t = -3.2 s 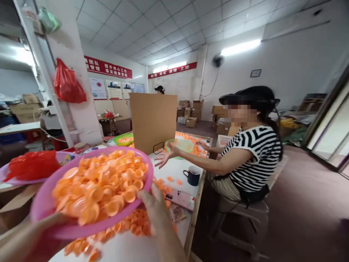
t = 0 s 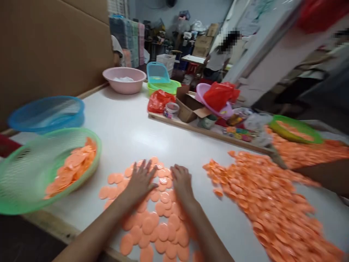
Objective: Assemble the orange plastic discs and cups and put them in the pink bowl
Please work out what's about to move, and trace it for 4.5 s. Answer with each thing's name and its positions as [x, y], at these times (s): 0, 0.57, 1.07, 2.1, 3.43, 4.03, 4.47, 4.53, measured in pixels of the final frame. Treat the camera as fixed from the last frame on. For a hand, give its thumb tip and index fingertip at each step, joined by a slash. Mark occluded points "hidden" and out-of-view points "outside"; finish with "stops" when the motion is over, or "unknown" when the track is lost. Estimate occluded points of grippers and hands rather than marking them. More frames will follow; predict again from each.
pink bowl with cartoon print: hidden outside outside [185, 138] [170, 138] stops
left hand: [157, 183]/[158, 167] [164, 182]/[167, 172] [169, 176]/[170, 164] unknown
right hand: [176, 170]/[172, 167] [182, 182]/[179, 177] [274, 222]/[307, 204] [174, 166]/[176, 168] [216, 151]/[224, 147] [187, 191]/[183, 187] [190, 192]/[187, 190] [183, 196]/[182, 194]

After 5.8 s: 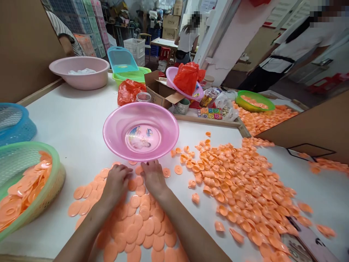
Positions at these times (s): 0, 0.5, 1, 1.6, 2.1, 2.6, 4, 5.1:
left hand: [130, 175]/[135, 171] [127, 176]/[130, 179] [137, 184]/[138, 186] [149, 196]/[151, 196] [147, 185]/[147, 189] [142, 196]/[141, 200] [125, 195]/[126, 199] [144, 207]/[147, 210]
right hand: [145, 172]/[143, 169] [139, 178]/[139, 178] [169, 185]/[165, 183] [172, 190]/[170, 192] [158, 201]/[159, 199] [170, 192]/[167, 193] [177, 201]/[171, 199] [174, 207]/[175, 209]

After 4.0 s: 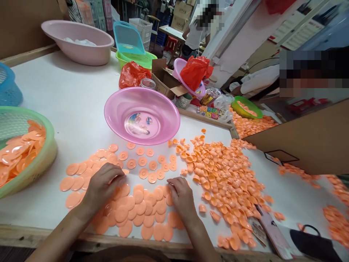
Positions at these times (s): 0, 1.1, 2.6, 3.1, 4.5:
left hand: [122, 175]/[123, 178] [140, 187]/[142, 189] [145, 198]/[146, 194] [149, 201]/[149, 203] [138, 194]/[143, 193]
right hand: [170, 184]/[165, 182] [166, 189]/[168, 191] [166, 202]/[164, 200] [168, 199]/[163, 198] [183, 220]/[178, 215]

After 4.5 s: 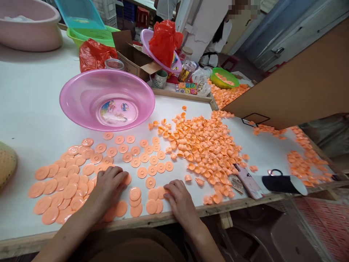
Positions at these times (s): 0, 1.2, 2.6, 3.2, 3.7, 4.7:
orange plastic disc: hidden hidden [137, 210] [141, 204] [137, 208] hidden
orange plastic disc: hidden hidden [149, 208] [155, 198] [162, 189] hidden
left hand: [122, 180]/[127, 178] [126, 175]/[124, 178] [123, 191]/[121, 197] [138, 209]/[138, 212] [103, 205]/[104, 179] [83, 180]/[79, 161]
right hand: [169, 192]/[163, 189] [171, 189]/[169, 193] [166, 203]/[164, 204] [157, 202]/[155, 209] [166, 194]/[161, 192] [96, 175]/[85, 175]

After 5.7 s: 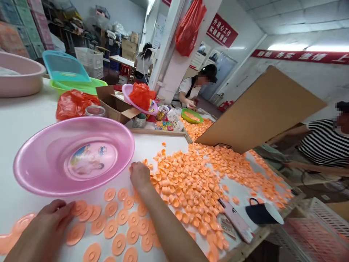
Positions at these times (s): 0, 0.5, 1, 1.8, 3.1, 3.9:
orange plastic disc: hidden [81, 220] [64, 232] [69, 217] [96, 151] [96, 151]
small orange plastic cup: [131, 168] [118, 196] [73, 224] [73, 213] [96, 149] [96, 149]
small orange plastic cup: hidden hidden hidden hidden [138, 167] [120, 185]
right hand: [132, 169]/[131, 169] [118, 194]/[115, 196] [70, 223]/[67, 228] [69, 215]/[66, 219] [141, 165]/[142, 165] [120, 185]/[117, 186]

